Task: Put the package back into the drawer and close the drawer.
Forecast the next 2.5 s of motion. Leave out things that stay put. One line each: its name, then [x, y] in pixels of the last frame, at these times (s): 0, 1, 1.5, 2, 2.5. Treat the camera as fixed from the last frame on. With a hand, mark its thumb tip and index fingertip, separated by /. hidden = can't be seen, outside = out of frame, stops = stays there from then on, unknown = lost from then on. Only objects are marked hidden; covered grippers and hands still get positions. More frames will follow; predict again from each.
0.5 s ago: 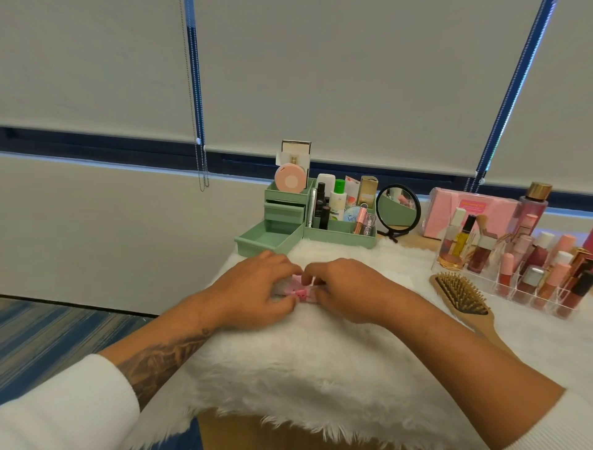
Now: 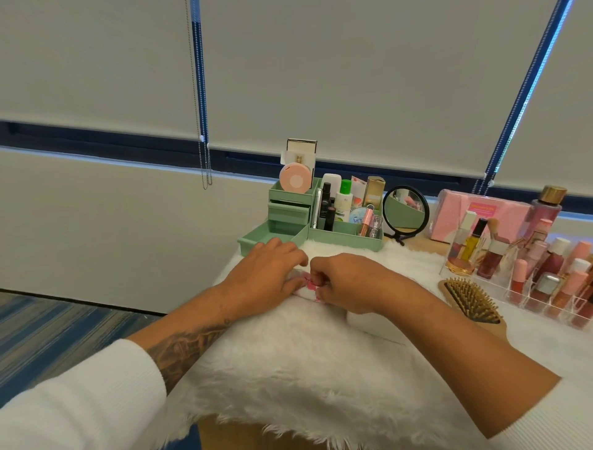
small pink and clear package: [307, 286] [291, 247] [284, 231] hidden hidden
green plastic drawer: [273, 237] [273, 237] [279, 237] [292, 224] [297, 224]
left hand: [309, 276]/[307, 264] [265, 253]/[271, 245] [291, 243]/[285, 215] [298, 224]/[288, 211] [299, 220]/[292, 209]
right hand: [316, 289]/[317, 287] [275, 242]/[275, 236] [284, 224]/[293, 220] [296, 223]/[300, 215] [299, 224]/[296, 209]

